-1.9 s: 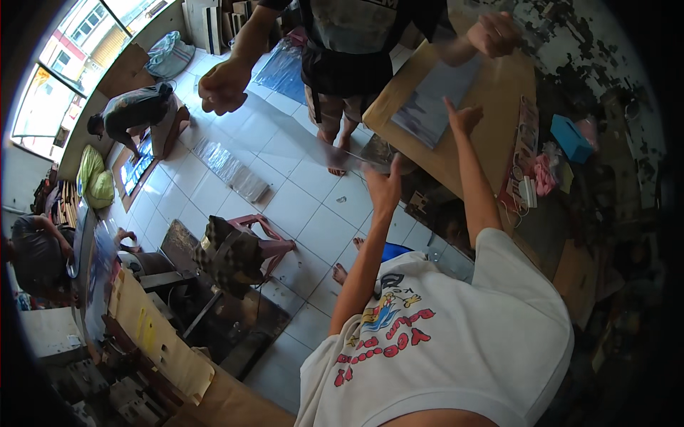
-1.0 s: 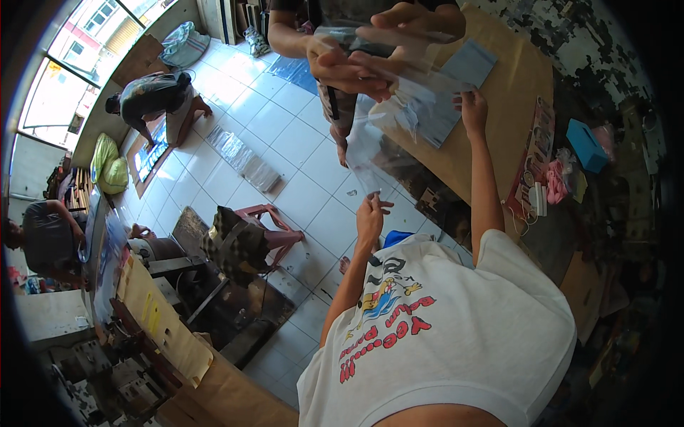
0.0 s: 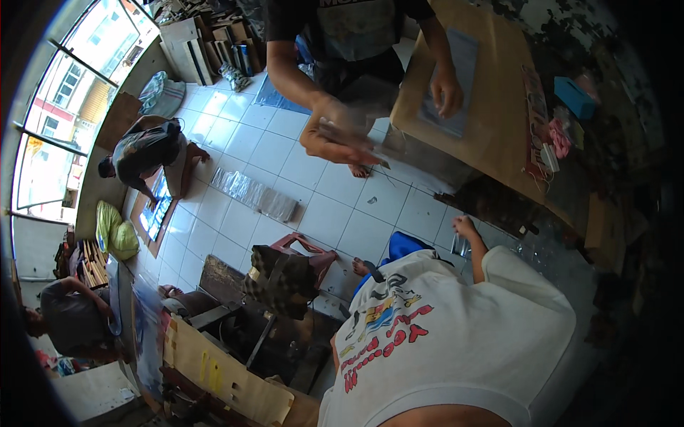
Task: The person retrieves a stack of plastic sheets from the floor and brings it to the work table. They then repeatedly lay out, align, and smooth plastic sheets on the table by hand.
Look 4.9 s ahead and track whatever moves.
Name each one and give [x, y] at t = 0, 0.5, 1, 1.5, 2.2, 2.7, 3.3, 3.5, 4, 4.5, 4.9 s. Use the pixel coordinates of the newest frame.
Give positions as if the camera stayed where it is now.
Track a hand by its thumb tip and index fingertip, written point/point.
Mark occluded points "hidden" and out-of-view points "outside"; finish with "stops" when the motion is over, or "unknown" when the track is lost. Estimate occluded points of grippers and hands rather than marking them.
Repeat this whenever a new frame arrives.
stack of long plastic sheets: [254, 194] [254, 194] [254, 194] [254, 194] [254, 194] [254, 194] [254, 194] [254, 194] [245, 182] [227, 168] [218, 163]
left hand: [339, 321]/[340, 322] [305, 277]/[307, 276] [289, 261]/[277, 267] [279, 241]/[280, 245] [257, 257]/[266, 258] [273, 213]/[278, 216] [291, 204]/[281, 224] [288, 207]/[279, 224] [285, 204]/[279, 222] [273, 195]/[276, 200] [271, 186]/[275, 193]
right hand: [452, 217]/[451, 219] [413, 225]/[414, 227] [440, 201]/[440, 204] [423, 208]/[425, 211] [374, 134]/[374, 140] [385, 106]/[393, 113] [354, 160]/[358, 166] [357, 161]/[360, 167] [367, 172]/[371, 179] [367, 185]/[372, 190] [306, 150]/[311, 158]

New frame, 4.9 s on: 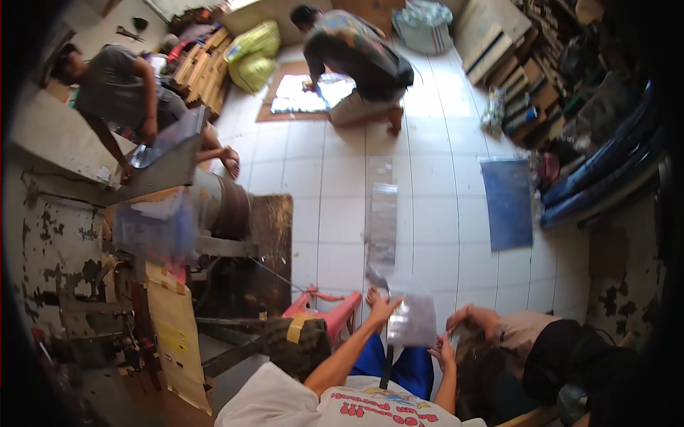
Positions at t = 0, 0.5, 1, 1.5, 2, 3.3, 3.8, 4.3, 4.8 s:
stack of long plastic sheets: [409, 306] [362, 377] [227, 422] outside outside hidden hidden outside outside
left hand: [405, 301]/[398, 299] [383, 379]/[372, 367] outside outside outside outside outside outside outside/[161, 426]
right hand: [455, 332]/[447, 334] [423, 311]/[409, 306] outside outside outside outside outside outside outside

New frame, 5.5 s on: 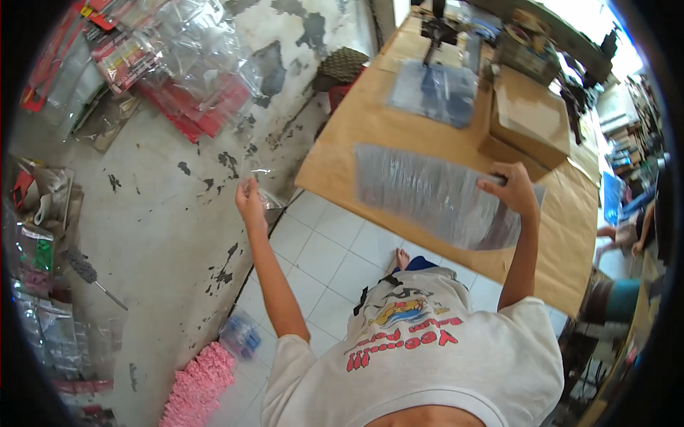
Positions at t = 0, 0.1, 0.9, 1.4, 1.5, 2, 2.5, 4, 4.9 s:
stack of long plastic sheets: [444, 197] [434, 191] [398, 184] [397, 182] [396, 181] [358, 164] [375, 162] [482, 230] [467, 223]
single clear plastic sheet: [273, 184] [272, 178] hidden hidden hidden hidden hidden [332, 164] hidden
left hand: [255, 177]/[257, 179] [245, 172]/[247, 174] [298, 157]/[292, 155] [336, 164]/[332, 168] [334, 161]/[335, 165] [295, 132]/[293, 139] [312, 143]/[329, 146] [265, 127]/[268, 129] [401, 216]/[418, 189]
right hand: [479, 184]/[491, 180] [470, 175]/[482, 173] [421, 186]/[430, 183] [405, 202]/[429, 200] [401, 202]/[426, 200] [336, 197]/[355, 182] [300, 161]/[338, 136] [565, 272]/[555, 264] [505, 267]/[506, 280]

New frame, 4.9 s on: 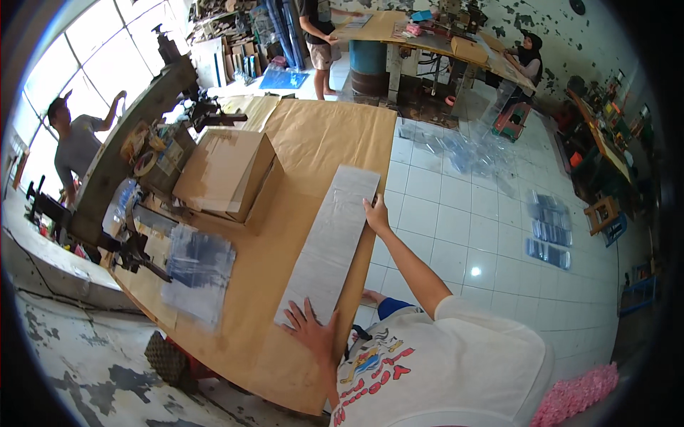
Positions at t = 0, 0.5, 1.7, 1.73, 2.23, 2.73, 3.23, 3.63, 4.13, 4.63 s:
stack of long plastic sheets: [331, 246] [329, 246] [327, 255] [323, 260] [325, 251] [331, 233] [325, 243] [323, 252] [322, 244] [326, 245]
left hand: [335, 313]/[307, 300] [331, 313]/[304, 304] [276, 318]/[284, 305] [276, 320]/[285, 307] [334, 308]/[319, 298] [330, 262]/[264, 248] [317, 273]/[258, 275] [313, 280]/[270, 281] [313, 278]/[270, 275] [319, 283]/[270, 284]
right hand: [365, 199]/[375, 195] [328, 283]/[338, 254] [318, 298]/[325, 261] [316, 311]/[316, 274] [315, 269]/[317, 257] [300, 256]/[304, 242] [299, 288]/[279, 268] [294, 300]/[280, 286] [290, 288]/[281, 279] [296, 291]/[283, 285]

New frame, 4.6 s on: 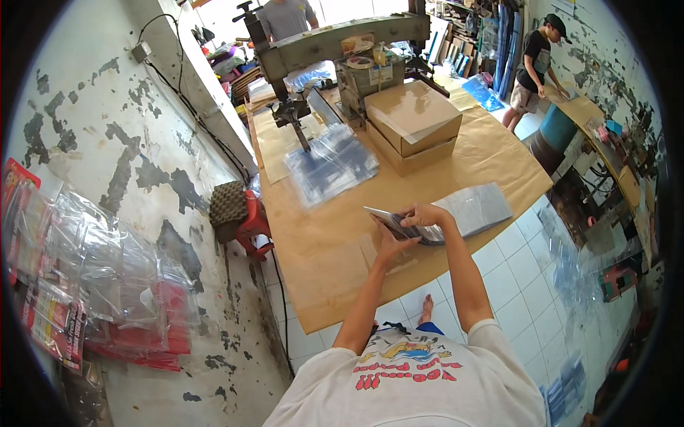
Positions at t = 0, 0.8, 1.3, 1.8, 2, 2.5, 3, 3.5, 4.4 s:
stack of long plastic sheets: [444, 219] [441, 214] [440, 176] [465, 139] [457, 141] [456, 163] [430, 177] stops
single clear plastic sheet: [344, 269] [344, 269] [363, 266] [349, 264] [338, 268] [303, 297] [350, 276] [353, 278] hidden
left hand: [414, 241]/[378, 214] [385, 264]/[373, 243] [306, 277]/[282, 282] [290, 285]/[295, 291] [284, 291]/[289, 295] [259, 330]/[263, 334] [313, 281]/[294, 280] [339, 279]/[309, 273] [368, 100]/[398, 99]
right hand: [398, 229]/[390, 220] [405, 210]/[412, 210] [457, 157]/[459, 159] [551, 112]/[548, 107] [559, 109]/[560, 106] [545, 128]/[551, 116] [492, 130]/[497, 118] [495, 132]/[501, 120] [473, 148]/[478, 136]

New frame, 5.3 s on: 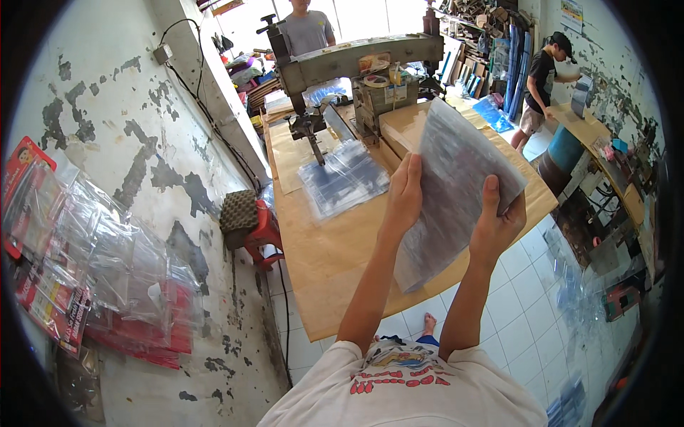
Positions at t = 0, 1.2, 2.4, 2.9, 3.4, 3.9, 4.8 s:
stack of long plastic sheets: [454, 192] [469, 217] [464, 240] [462, 237] [466, 236] [468, 234] [437, 224]
left hand: [412, 154]/[428, 157] [390, 285]/[383, 266] [402, 258]/[387, 248] [388, 256]/[366, 267] [402, 265]/[378, 262] [432, 270]/[420, 266] [364, 280]/[356, 277]
right hand: [492, 174]/[494, 169] [531, 172]/[533, 174] [514, 208]/[518, 204] [506, 212]/[507, 207] [510, 212]/[510, 208] [502, 192]/[506, 202] [511, 213]/[500, 218]

